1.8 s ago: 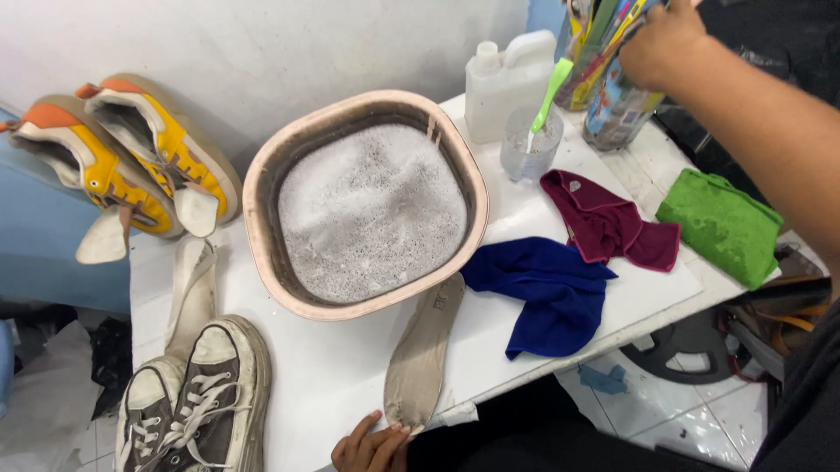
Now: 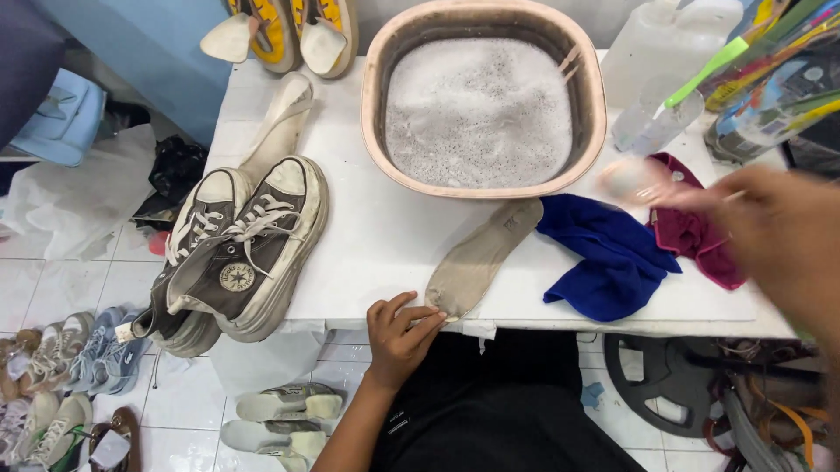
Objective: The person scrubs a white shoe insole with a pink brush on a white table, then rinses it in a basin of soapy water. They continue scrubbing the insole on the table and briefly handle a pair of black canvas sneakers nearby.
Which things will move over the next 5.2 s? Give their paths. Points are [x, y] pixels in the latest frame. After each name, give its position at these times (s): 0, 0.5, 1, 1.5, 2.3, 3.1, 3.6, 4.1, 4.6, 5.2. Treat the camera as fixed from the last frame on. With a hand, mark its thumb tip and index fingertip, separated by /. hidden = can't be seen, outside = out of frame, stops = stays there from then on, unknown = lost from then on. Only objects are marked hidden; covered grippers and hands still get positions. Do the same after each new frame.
pink scrubbing brush: [702, 199] [541, 293] [548, 290] [548, 288] [532, 289] [546, 281] [534, 294] [525, 283] [525, 271] [573, 246]
right hand: [633, 236]/[660, 233] [511, 304]/[513, 304] [518, 297]/[521, 299] [517, 292]/[520, 295] [514, 279]/[517, 286] [524, 279]/[525, 281] [520, 286]/[516, 283] [513, 274]/[507, 275] [511, 264]/[505, 265] [540, 248]/[537, 245]

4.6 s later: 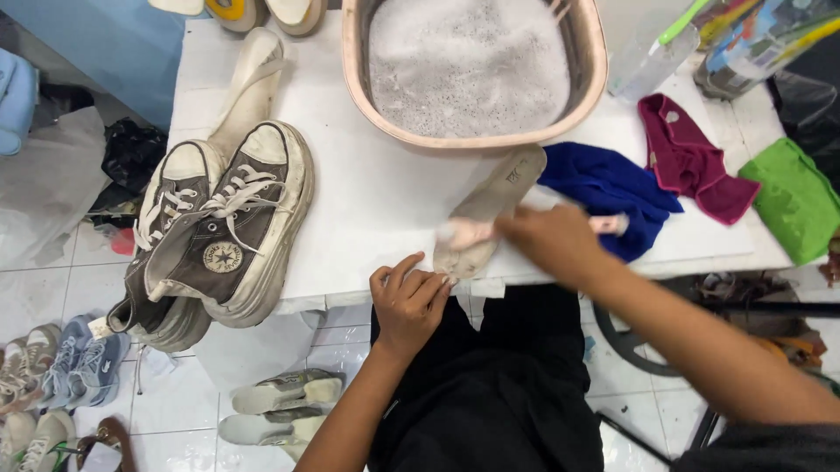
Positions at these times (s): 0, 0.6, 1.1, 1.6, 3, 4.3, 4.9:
dirty white shoe insole: [488, 207] [489, 216] [488, 217] [496, 213] [477, 232] [475, 236] [492, 229]
pink scrubbing brush: [533, 228] [580, 197] [582, 212] [552, 237] [553, 234] [573, 246] [584, 244]
left hand: [451, 280]/[446, 280] [452, 283]/[448, 284] [451, 282]/[448, 284] [442, 288]/[433, 282] [438, 236]/[440, 233] [436, 238]/[436, 238] [490, 225]/[481, 201]
right hand: [518, 223]/[511, 224] [546, 203]/[542, 200] [563, 201]/[560, 201] [538, 231]/[536, 233] [531, 236]/[505, 224] [562, 242]/[542, 214] [571, 235]/[551, 215]

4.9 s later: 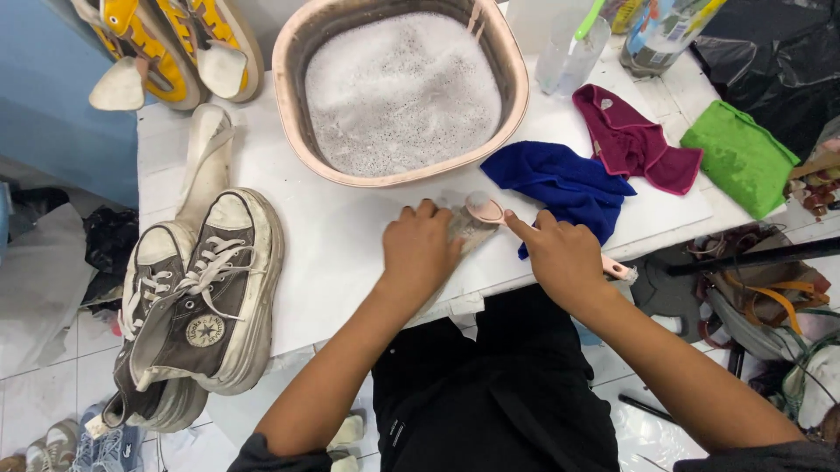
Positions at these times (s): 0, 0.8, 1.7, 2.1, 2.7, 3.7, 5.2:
pink scrubbing brush: [549, 241] [548, 204] [539, 185] [546, 166] [550, 150] [544, 178] [579, 176]
left hand: [455, 242]/[443, 221] [473, 248]/[459, 223] [473, 251]/[461, 222] [472, 249]/[461, 220] [471, 247]/[459, 217] [470, 251]/[458, 219] [457, 233]/[455, 223]
right hand: [535, 235]/[513, 220] [531, 210]/[517, 219] [526, 190]/[518, 200] [523, 183]/[516, 194] [529, 172]/[515, 183] [530, 182]/[518, 192] [563, 177]/[547, 164]

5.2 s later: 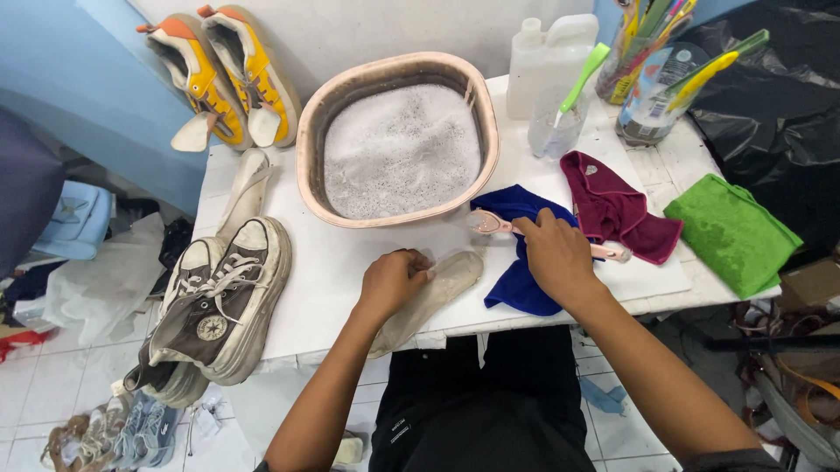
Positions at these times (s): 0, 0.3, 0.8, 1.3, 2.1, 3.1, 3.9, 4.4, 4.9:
dirty white shoe insole: [427, 302] [412, 308] [358, 316] [373, 305] [390, 70] [418, 158] [408, 126] [396, 63] [429, 127]
pink scrubbing brush: [547, 239] [549, 239] [530, 253] [533, 264] [509, 262] stops
dark blue cloth: [524, 253] [521, 257] [495, 290] [506, 247] stops
left hand: [424, 277]/[426, 268] [411, 279]/[412, 273] [358, 278]/[358, 275] [376, 271]/[377, 269] [367, 52]/[364, 30] [429, 149]/[424, 146] [410, 121]/[410, 111] [408, 81]/[397, 56] [424, 156]/[421, 121]
right hand: [532, 238]/[519, 225] [526, 245]/[527, 224] [510, 253]/[500, 249] [509, 271]/[492, 257] [499, 265]/[490, 258] stops

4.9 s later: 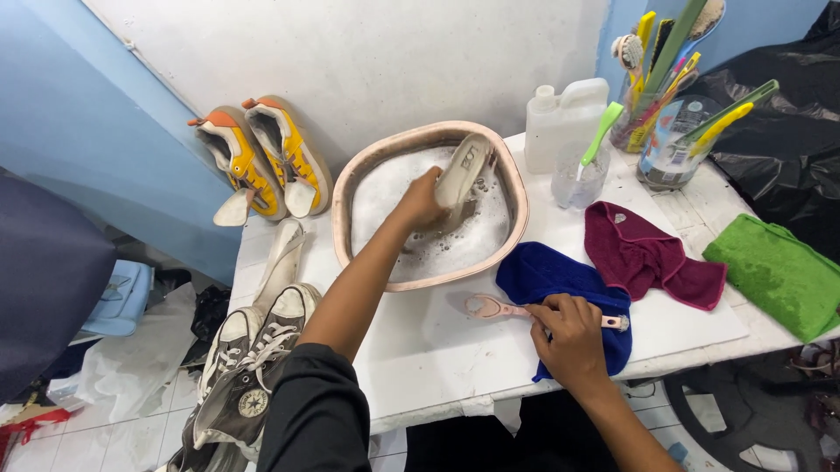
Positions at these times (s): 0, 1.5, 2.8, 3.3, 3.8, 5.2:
dirty white shoe insole: [455, 186] [416, 126] [405, 128] [435, 187] [435, 188] [430, 183]
left hand: [453, 213]/[447, 181] [427, 131]/[425, 125] [417, 135]/[424, 129] [427, 161]/[418, 162] [423, 190]/[419, 187] [431, 168]/[430, 165]
right hand: [540, 318]/[530, 313] [538, 321]/[526, 309] [438, 193]/[439, 165] [468, 217]/[467, 203] [465, 219]/[463, 213] [440, 205]/[445, 201]

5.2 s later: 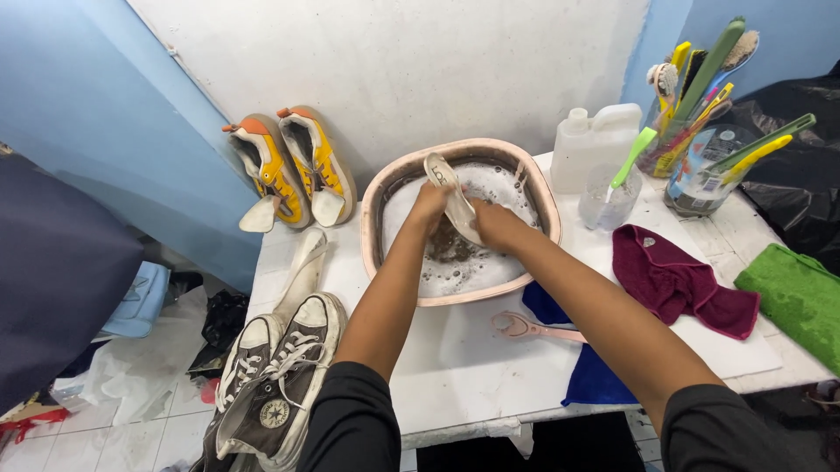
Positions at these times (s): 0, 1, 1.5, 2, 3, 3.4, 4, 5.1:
dirty white shoe insole: [455, 201] [452, 184] [446, 192] [446, 201] [403, 156] [399, 163] [408, 172] [407, 167]
pink scrubbing brush: [564, 334] [564, 334] [564, 334] [564, 334] [566, 329] [554, 232] [526, 217] [541, 210]
left hand: [455, 186]/[453, 182] [446, 154]/[452, 153] [419, 144]/[438, 175] [395, 148]/[409, 144] [370, 139]/[366, 126] [363, 150]/[360, 139] [380, 151]/[378, 144] [389, 152]/[378, 142]
right hand: [467, 224]/[472, 220] [462, 206]/[463, 209] [450, 198]/[458, 215] [462, 213]/[461, 205] [576, 343]/[566, 327] [549, 241]/[544, 233] [502, 227]/[505, 217] [527, 209]/[538, 207]

